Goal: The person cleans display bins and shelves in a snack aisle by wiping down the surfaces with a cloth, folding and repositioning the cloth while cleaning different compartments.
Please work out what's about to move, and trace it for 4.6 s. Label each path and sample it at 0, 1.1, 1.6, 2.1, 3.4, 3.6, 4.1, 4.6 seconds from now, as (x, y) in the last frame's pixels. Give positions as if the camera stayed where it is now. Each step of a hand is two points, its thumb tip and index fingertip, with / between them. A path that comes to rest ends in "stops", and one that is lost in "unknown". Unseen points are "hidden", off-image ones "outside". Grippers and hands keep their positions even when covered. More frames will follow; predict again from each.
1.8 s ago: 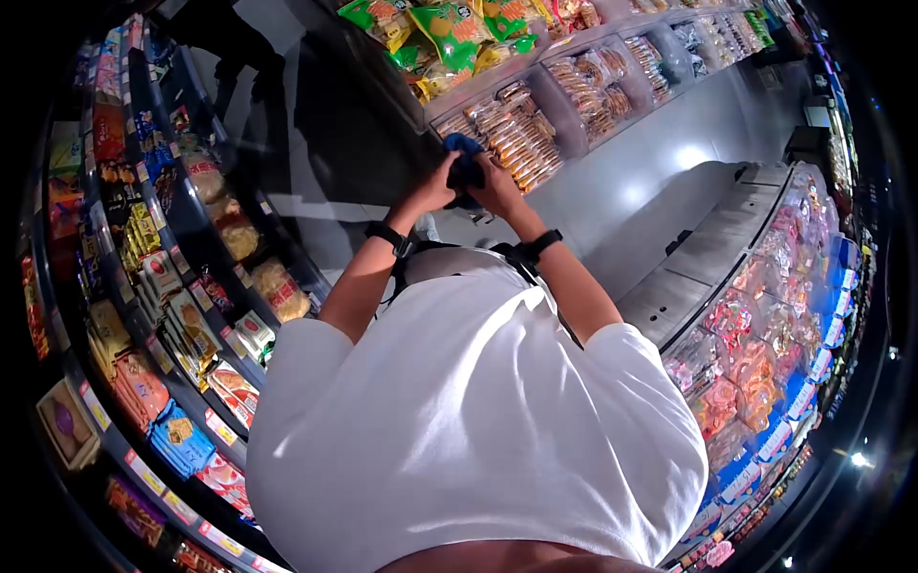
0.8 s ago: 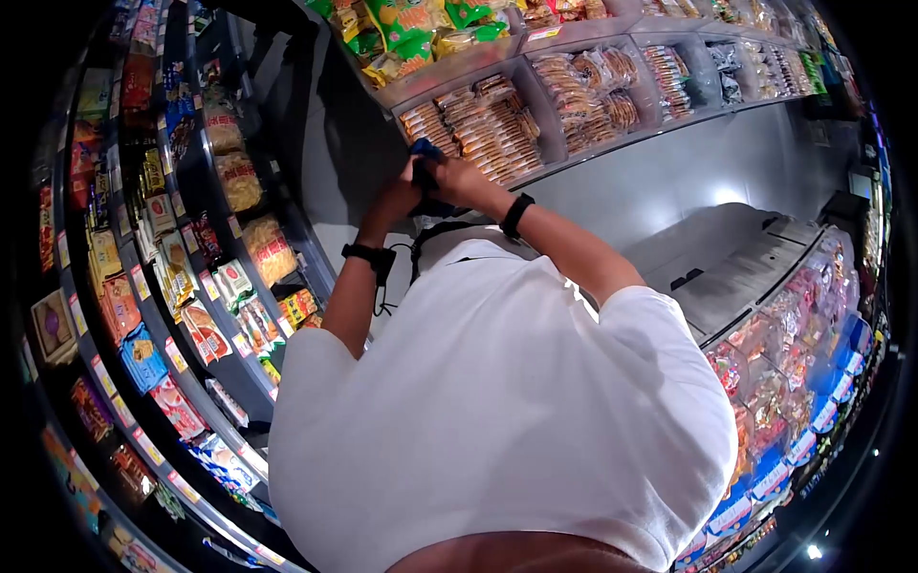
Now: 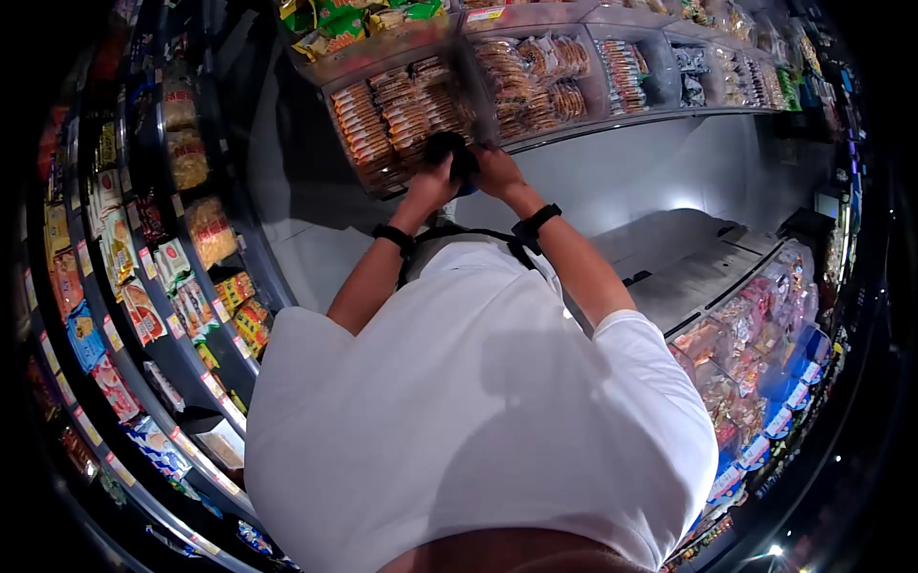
blue cleaning cloth: (453, 158) (403, 179) (365, 135) (356, 123) (358, 125) (360, 129) (360, 130) (359, 123)
left hand: (459, 179)/(453, 151) (394, 183)/(373, 171) (368, 147)/(345, 134) (351, 112)/(322, 105) (352, 120)/(323, 111) (351, 125)/(324, 117) (351, 135)/(326, 127) (348, 120)/(318, 103)
right hand: (471, 169)/(469, 149) (425, 88)/(414, 70) (421, 80)/(416, 68) (456, 123)/(447, 108) (447, 108)/(440, 85) (460, 124)/(452, 106) (470, 127)/(469, 120) (456, 133)/(447, 98)

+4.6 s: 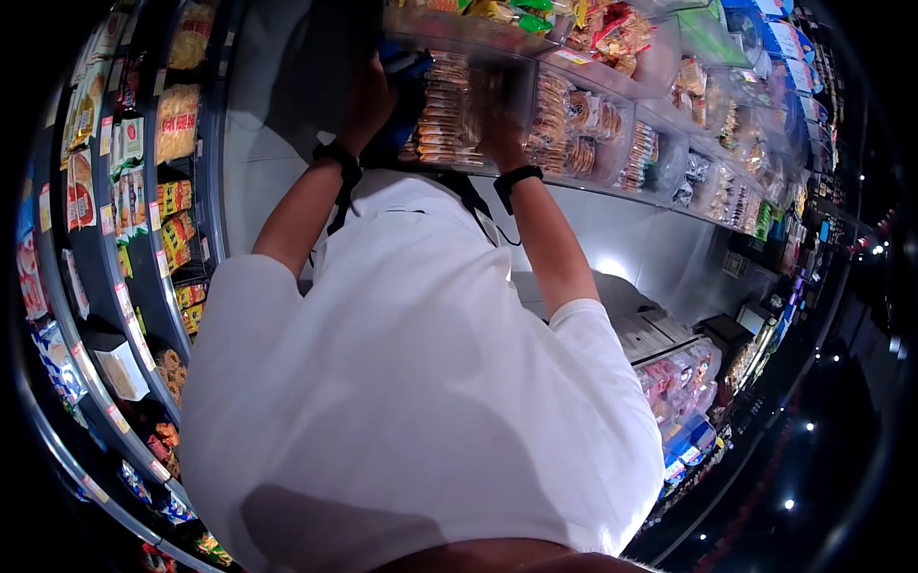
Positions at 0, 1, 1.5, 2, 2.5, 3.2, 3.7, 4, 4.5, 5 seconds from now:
blue cleaning cloth: (403, 89) (402, 105) (407, 94) (407, 98) (409, 107) (414, 91) (568, 109) (555, 109) (597, 81) (661, 102)
left hand: (394, 80)/(377, 48) (376, 120)/(381, 84) (387, 80)/(387, 51) (385, 90)/(390, 55) (382, 119)/(388, 86) (401, 91)/(400, 60) (554, 100)/(582, 71) (548, 100)/(559, 86) (604, 58)/(596, 56) (658, 109)/(648, 72)
right hand: (479, 142)/(489, 105) (491, 141)/(489, 138) (501, 147)/(494, 133) (494, 142)/(489, 130) (488, 140)/(484, 120) (509, 117)/(509, 93) (551, 120)/(551, 95) (528, 142)/(528, 132) (597, 123)/(591, 85) (687, 123)/(658, 95)

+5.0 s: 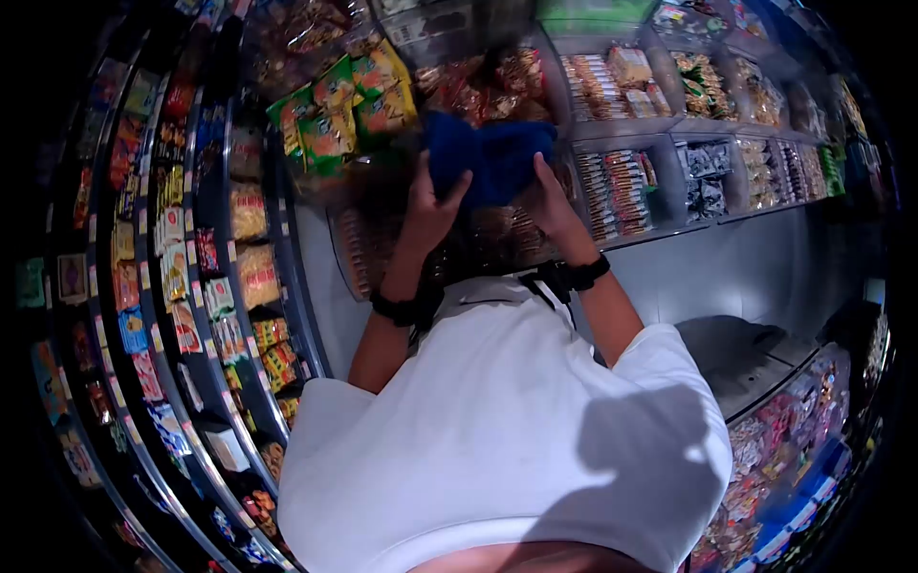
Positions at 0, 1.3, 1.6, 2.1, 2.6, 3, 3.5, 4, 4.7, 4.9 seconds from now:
blue cleaning cloth: (485, 158) (548, 34) (558, 31) (563, 81) (544, 34) (540, 32) (554, 90) (575, 90) (691, 94) (684, 72)
left hand: (465, 175)/(443, 145) (564, 91)/(543, 41) (574, 75)/(559, 33) (581, 137)/(566, 84) (568, 75)/(547, 32) (564, 68)/(545, 31) (563, 149)/(553, 98) (602, 141)/(574, 102) (695, 135)/(696, 102) (700, 110)/(689, 77)
right hand: (538, 151)/(504, 143) (544, 44)/(551, 36) (560, 32)/(561, 10) (570, 87)/(566, 72) (543, 39)/(540, 28) (537, 36)/(537, 30) (557, 101)/(562, 78) (586, 101)/(580, 79) (700, 102)/(701, 86) (683, 67)/(679, 55)

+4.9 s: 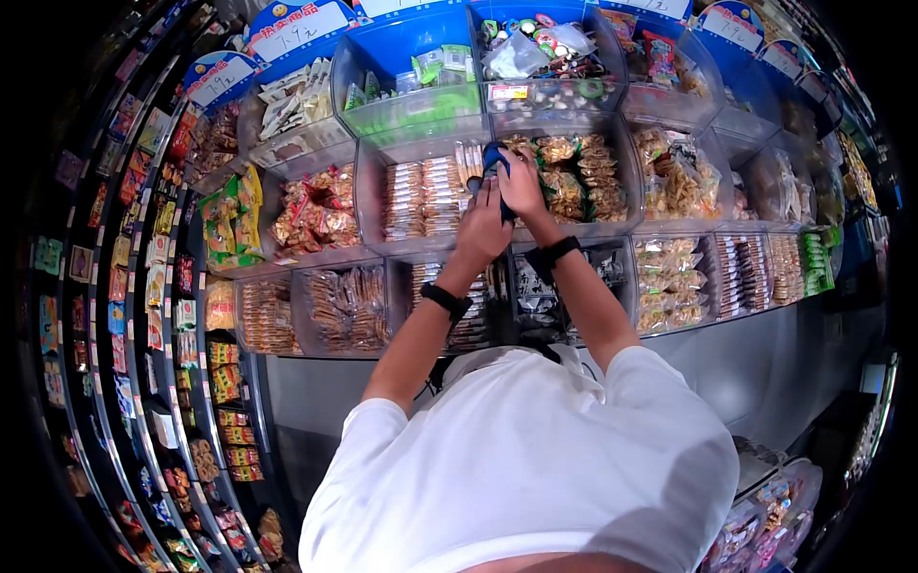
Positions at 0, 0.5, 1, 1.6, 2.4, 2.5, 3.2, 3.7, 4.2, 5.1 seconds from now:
blue cleaning cloth: (495, 172) (494, 147) (495, 160) (513, 277) (518, 318) (518, 308) (512, 318) (508, 303) (508, 334) (497, 357)
left hand: (507, 219)/(494, 178) (504, 172)/(494, 145) (503, 182)/(489, 163) (509, 287)/(509, 281) (510, 320)/(502, 315) (512, 315)/(503, 308) (507, 326)/(493, 329) (499, 311)/(492, 317) (496, 350)/(492, 345) (483, 343)/(489, 341)
right hand: (502, 163)/(502, 148) (492, 131)/(489, 123) (488, 135)/(490, 129) (510, 244)/(507, 235) (509, 288)/(511, 278) (508, 281)/(510, 275) (511, 295)/(513, 288) (507, 274)/(512, 265) (515, 322)/(518, 312) (511, 347)/(516, 343)

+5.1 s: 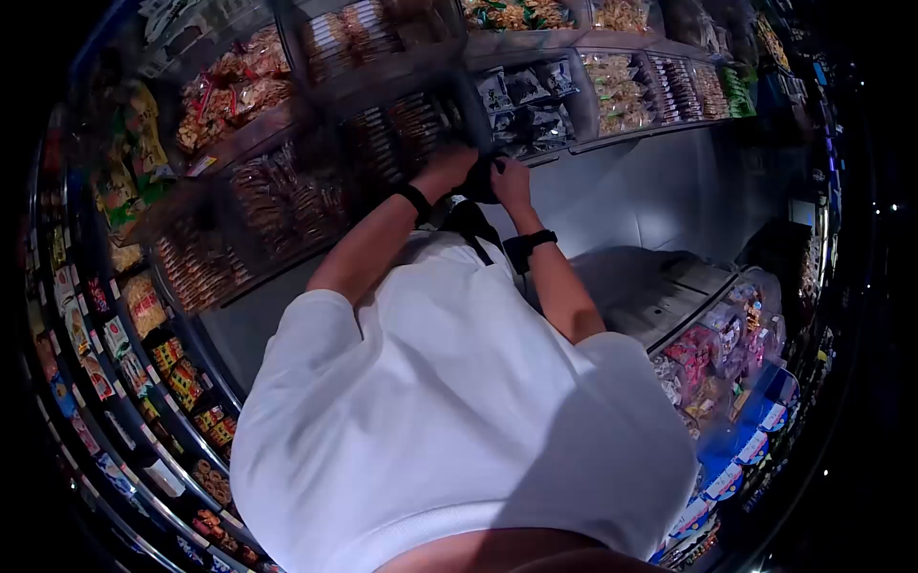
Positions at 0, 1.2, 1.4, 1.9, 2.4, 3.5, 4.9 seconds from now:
blue cleaning cloth: (480, 178) (346, 133) (346, 142) (354, 176) (359, 201) (360, 117) (367, 93)
left hand: (463, 165)/(467, 162) (327, 126)/(327, 106) (328, 132)/(330, 119) (337, 181)/(339, 154) (338, 199)/(351, 182) (347, 151)/(344, 136) (372, 133)/(363, 113)
right hand: (491, 164)/(494, 159) (343, 120)/(340, 109) (341, 142)/(348, 113) (356, 184)/(351, 142) (376, 199)/(363, 169) (378, 118)/(363, 100) (370, 96)/(370, 87)

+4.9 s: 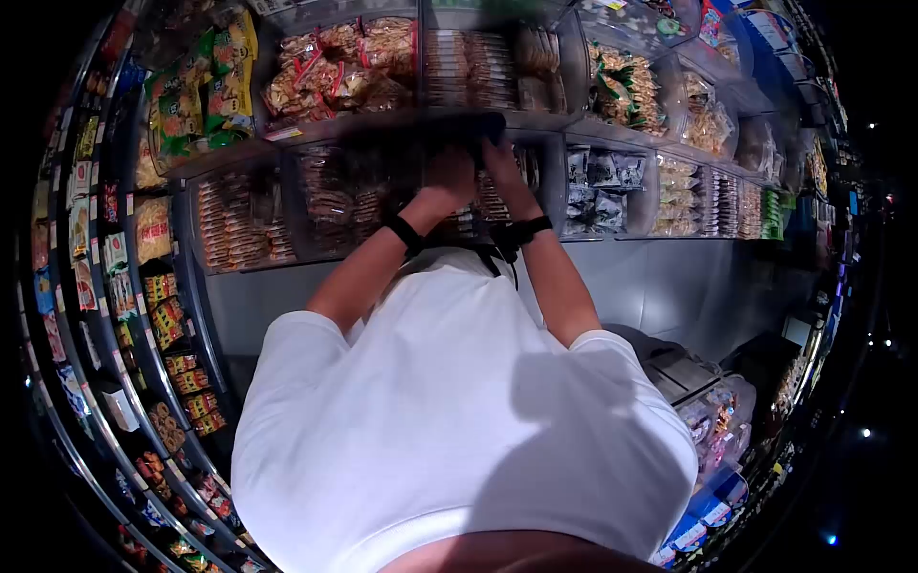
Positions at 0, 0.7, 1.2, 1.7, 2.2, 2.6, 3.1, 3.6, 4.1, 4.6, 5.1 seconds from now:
blue cleaning cloth: (476, 133) (548, 145) (583, 163) (573, 171) (457, 197) (418, 235) (418, 221) (419, 206) (350, 198) (271, 203) (209, 279)
left hand: (470, 176)/(467, 153) (545, 166)/(537, 159) (583, 190)/(567, 167) (573, 193)/(568, 174) (462, 214)/(452, 200) (409, 259)/(391, 231) (267, 375)/(271, 381) outside (314, 248)/(314, 209) (288, 233)/(272, 186) (221, 293)/(208, 261)
right hand: (477, 137)/(478, 126) (550, 155)/(564, 133) (592, 180)/(591, 161) (580, 163)/(573, 154) (463, 201)/(463, 189) (424, 210)/(438, 193) (418, 208)/(430, 182) (418, 198)/(431, 187) (344, 200)/(352, 184) (269, 190)/(286, 178) (188, 274)/(217, 268)

